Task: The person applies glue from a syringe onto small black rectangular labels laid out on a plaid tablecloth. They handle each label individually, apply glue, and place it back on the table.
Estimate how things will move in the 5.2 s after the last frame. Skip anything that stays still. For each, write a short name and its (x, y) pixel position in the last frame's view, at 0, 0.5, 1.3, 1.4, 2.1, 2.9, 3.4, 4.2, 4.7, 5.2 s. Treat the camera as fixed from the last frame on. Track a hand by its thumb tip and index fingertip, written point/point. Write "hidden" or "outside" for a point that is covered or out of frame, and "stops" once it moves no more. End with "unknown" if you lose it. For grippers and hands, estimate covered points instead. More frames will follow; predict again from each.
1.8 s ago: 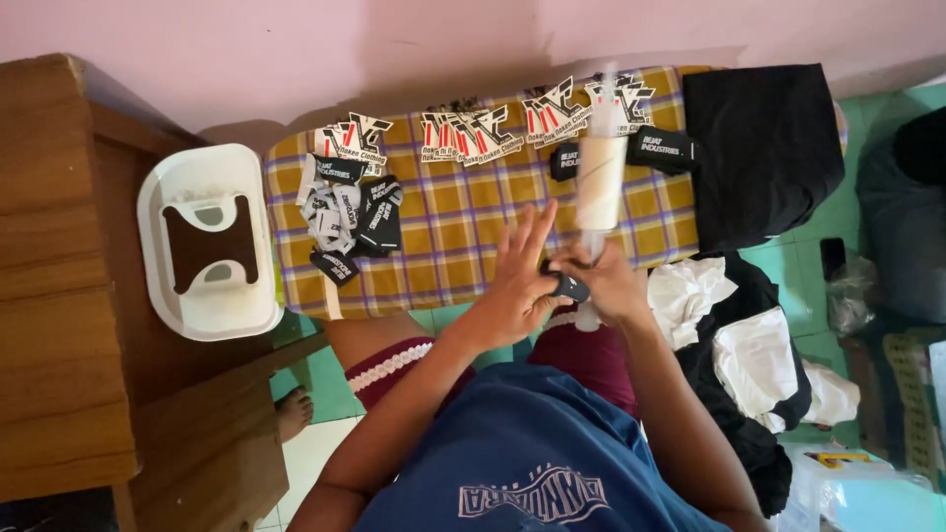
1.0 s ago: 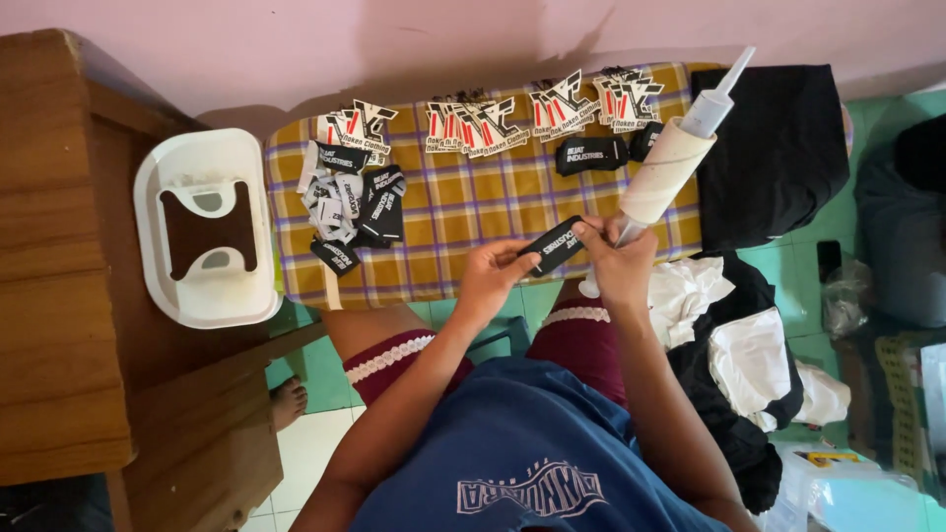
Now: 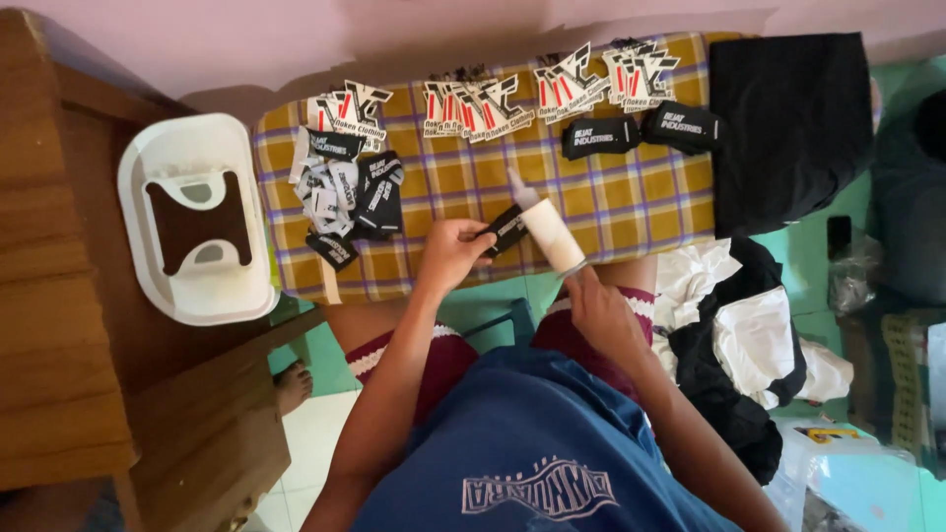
syringe with cardboard tube sleeve: (551, 236) (522, 246) (535, 233) (545, 223) (553, 213) (616, 244) (635, 238) stops
black label with white lettering: (503, 231) (504, 259) (508, 251) (511, 246) (516, 245) (529, 168) (516, 157) (522, 150) stops
black label with white lettering: (380, 170) (380, 170) (380, 170) (380, 170) (380, 170) (380, 170) (380, 170) (386, 171) (399, 178) (524, 221)
left hand: (495, 237)/(490, 226) (505, 254)/(500, 244) (501, 256)/(498, 245) (500, 256)/(498, 246) (500, 256)/(497, 247) (520, 182)/(515, 168) (515, 164)/(508, 155) (389, 179)/(385, 157) (395, 184)/(406, 155) (520, 221)/(524, 215)
right hand: (563, 286)/(576, 276) (538, 287)/(552, 290) (553, 277)/(570, 278) (559, 271)/(576, 275) (565, 270)/(586, 254) (618, 284)/(610, 292) (627, 274)/(613, 301) (631, 270)/(611, 280) stops

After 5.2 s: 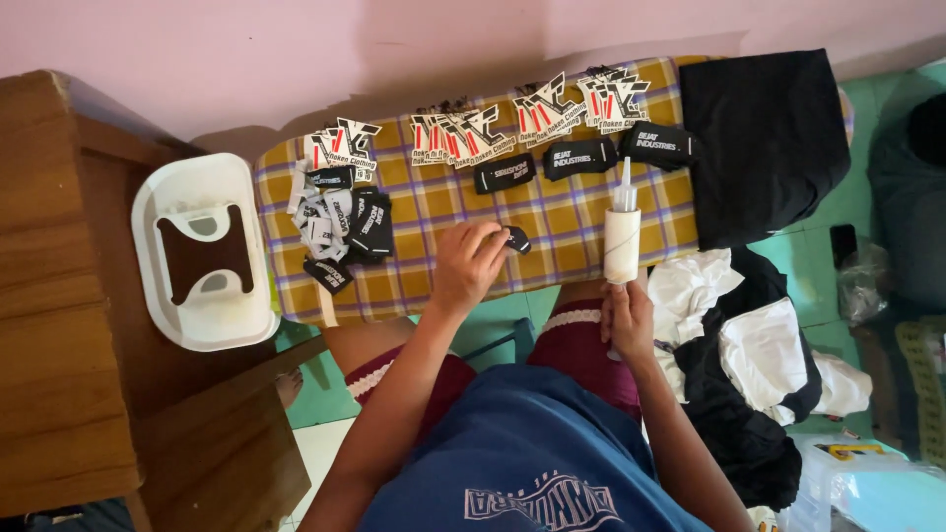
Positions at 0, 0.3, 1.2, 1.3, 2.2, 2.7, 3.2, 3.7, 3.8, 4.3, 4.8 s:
syringe with cardboard tube sleeve: (622, 245) (622, 246) (521, 267) (517, 265) (538, 257) (517, 258) (584, 263) (556, 262) (581, 262) (540, 261) (646, 275)
black label with white lettering: (513, 239) (533, 256) (545, 249) (543, 253) (509, 258) (541, 254) (522, 257) (518, 258) (524, 256) (509, 258) (530, 256)
left hand: (506, 239)/(509, 234) (533, 261)/(525, 260) (503, 293)/(503, 267) (503, 290)/(503, 270) (498, 283)/(507, 264) (502, 287)/(504, 269) (499, 284)/(508, 264) (502, 284)/(508, 263) (502, 284)/(509, 265) (501, 284)/(507, 265) (532, 273)/(526, 256)
right hand: (621, 283)/(603, 292) (621, 281)/(603, 291) (526, 310)/(522, 324) (519, 309)/(518, 331) (541, 302)/(532, 302) (515, 311)/(515, 319) (554, 309)/(554, 329) (549, 313)/(546, 329) (563, 312)/(559, 333) (546, 320)/(543, 336) (606, 311)/(608, 332)

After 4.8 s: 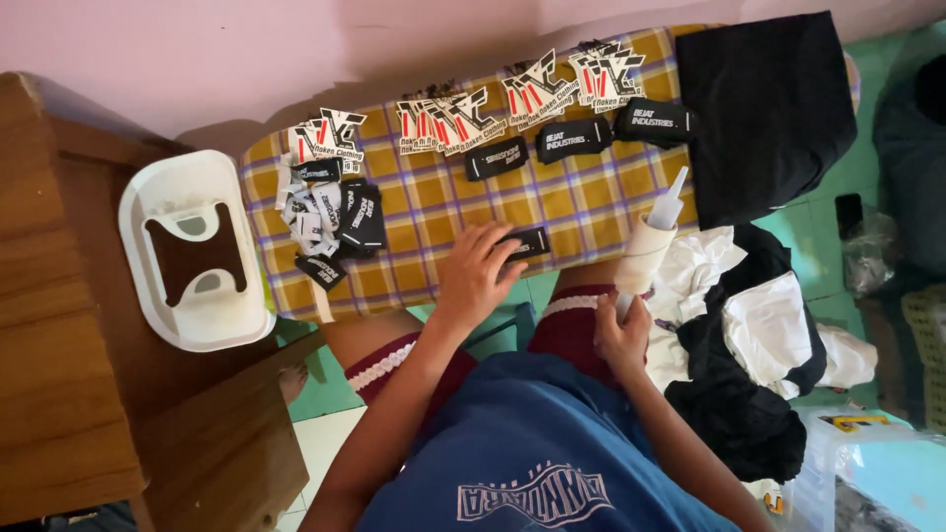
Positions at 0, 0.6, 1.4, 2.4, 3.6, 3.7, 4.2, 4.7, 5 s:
syringe with cardboard tube sleeve: (645, 259) (665, 245) stops
black label with white lettering: (525, 244) (537, 233) (500, 154) (500, 161) (517, 160) stops
left hand: (527, 261)/(520, 244) (529, 221)/(531, 226) (486, 164)/(478, 156) (481, 165)/(485, 160) (503, 164)/(512, 151) (502, 162)/(515, 151) (496, 161)/(516, 149) (497, 161)/(518, 147) (499, 162)/(512, 158)
right hand: (604, 297)/(607, 318) (619, 283)/(613, 305) (619, 284)/(613, 300) (613, 284)/(609, 300) stops

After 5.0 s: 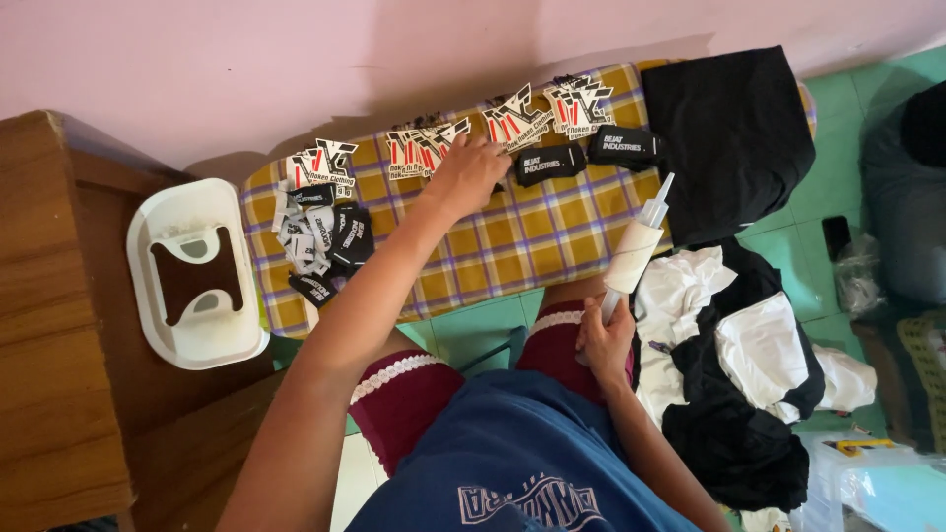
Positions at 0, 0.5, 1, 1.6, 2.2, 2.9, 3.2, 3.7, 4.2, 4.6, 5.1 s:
syringe with cardboard tube sleeve: (633, 259) (626, 253) (626, 255) (624, 255) (621, 254) (622, 253) (588, 262) (549, 271) (526, 271) (578, 271) (539, 270)
black label with white lettering: (498, 185) (469, 175) (482, 183) stops
black label with white lettering: (310, 197) (310, 197) (310, 197) (310, 197) (318, 192) (495, 249) (503, 255) (508, 277) (501, 275) (516, 273) (506, 274)
left hand: (483, 184)/(495, 180) (456, 176)/(450, 167) (472, 185)/(466, 169) (378, 216)/(378, 210) (313, 192)/(310, 194) (486, 250)/(483, 236) (492, 267)/(492, 254) (493, 279)/(494, 271) stops
right hand: (589, 298)/(587, 316) (585, 295)/(583, 314) (586, 298)/(585, 312) (584, 298)/(583, 312) (582, 297)/(582, 313) (586, 299)/(584, 312) (576, 306)/(563, 318) (556, 322)/(545, 337) (537, 319)/(524, 335) (570, 312)/(552, 327) (549, 314)/(534, 331)

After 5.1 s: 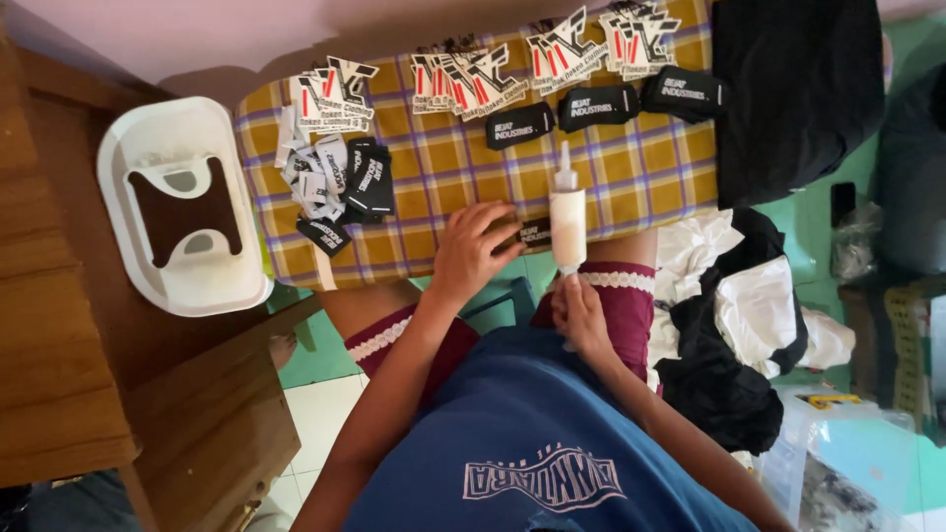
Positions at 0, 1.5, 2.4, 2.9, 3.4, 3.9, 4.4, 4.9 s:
syringe with cardboard tube sleeve: (568, 229) (607, 238) (606, 236) (617, 236) (615, 245) (617, 255) (656, 243) (632, 257)
right hand: (575, 277)/(557, 293) (594, 281)/(573, 294) (595, 277)/(571, 290) (601, 277)/(574, 290) (598, 282)/(572, 293) (594, 285)/(569, 299) (630, 280)/(599, 287) (609, 287)/(582, 306)

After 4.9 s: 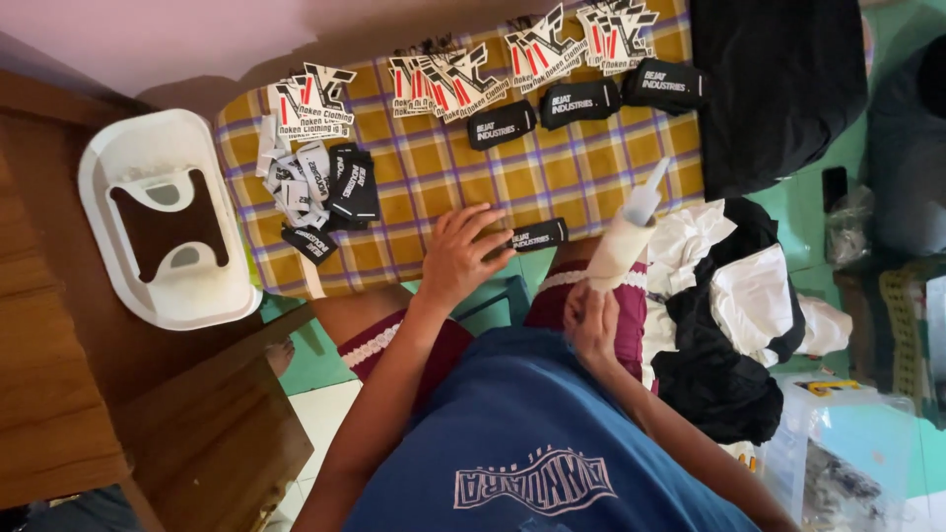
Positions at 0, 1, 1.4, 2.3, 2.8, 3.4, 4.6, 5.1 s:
syringe with cardboard tube sleeve: (619, 251) (665, 227) (666, 224) (663, 221) (665, 219) (666, 220) (610, 199) (564, 142)
black label with white lettering: (538, 235) (541, 234) (536, 205) (521, 190) stops
small bunch of black labels: hidden hidden hidden hidden (320, 205) (488, 211) (498, 203) (492, 218)
left hand: (515, 245)/(511, 233) (548, 235)/(541, 220) (540, 179)/(532, 178) (361, 188)/(337, 174) (334, 189)/(332, 186) (471, 215)/(507, 194) (470, 206)/(465, 178) (473, 212)/(462, 180)
right hand: (598, 283)/(572, 302) (639, 268)/(611, 270) (641, 265)/(610, 269) (637, 264)/(611, 266) (640, 261)/(614, 265) (639, 261)/(614, 264) (552, 258)/(573, 258) (515, 225)/(543, 220)

